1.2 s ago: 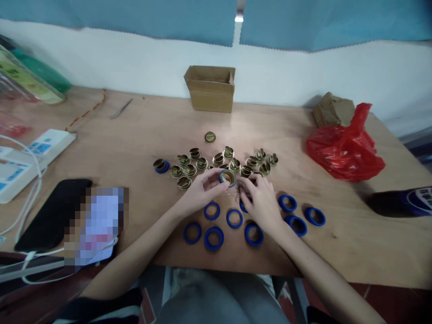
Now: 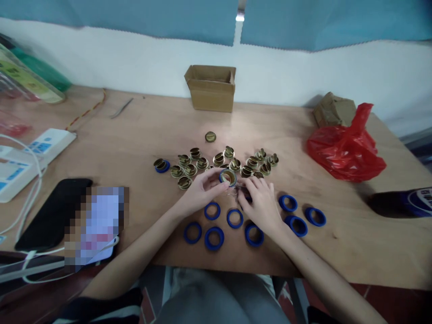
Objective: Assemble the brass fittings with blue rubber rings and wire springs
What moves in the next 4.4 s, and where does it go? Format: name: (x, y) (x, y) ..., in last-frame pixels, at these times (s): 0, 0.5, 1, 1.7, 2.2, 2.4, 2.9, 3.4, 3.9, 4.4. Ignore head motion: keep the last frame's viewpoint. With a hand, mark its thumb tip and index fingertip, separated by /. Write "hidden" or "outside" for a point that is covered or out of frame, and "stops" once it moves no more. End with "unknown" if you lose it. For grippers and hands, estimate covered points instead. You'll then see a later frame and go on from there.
brass fitting with blue rubber ring: (228, 178) (226, 176) (226, 175) (226, 175) (226, 176) (226, 176) (226, 176) (226, 176) (229, 184) (229, 189)
left hand: (229, 184)/(230, 174) (228, 182)/(228, 172) (228, 182)/(229, 172) (228, 181)/(229, 172) (228, 182)/(229, 172) (228, 182)/(229, 173) (228, 181)/(229, 172) (229, 189)/(227, 171) (235, 198)/(231, 175) (237, 201)/(231, 184)
right hand: (242, 190)/(237, 185) (235, 192)/(235, 188) (238, 193)/(230, 185) (237, 193)/(234, 188) (237, 193)/(234, 187) (237, 193)/(234, 187) (237, 192)/(235, 191) (242, 184)/(239, 182) (247, 184)/(247, 190) (240, 189)/(241, 195)

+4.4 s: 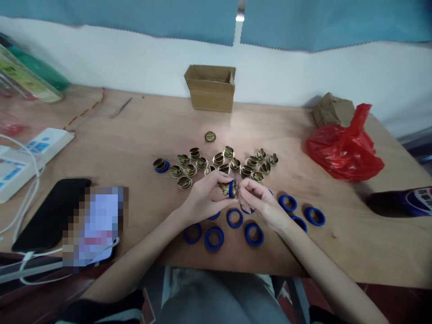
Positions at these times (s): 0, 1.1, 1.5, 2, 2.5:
left hand: (237, 201)/(231, 184) (224, 198)/(237, 194) (227, 205)/(239, 201) (226, 202)/(235, 187) (224, 199)/(237, 191)
right hand: (240, 189)/(241, 195) (234, 203)/(233, 210) (229, 209)/(231, 214) (234, 203)/(232, 199) (238, 198)/(242, 205)

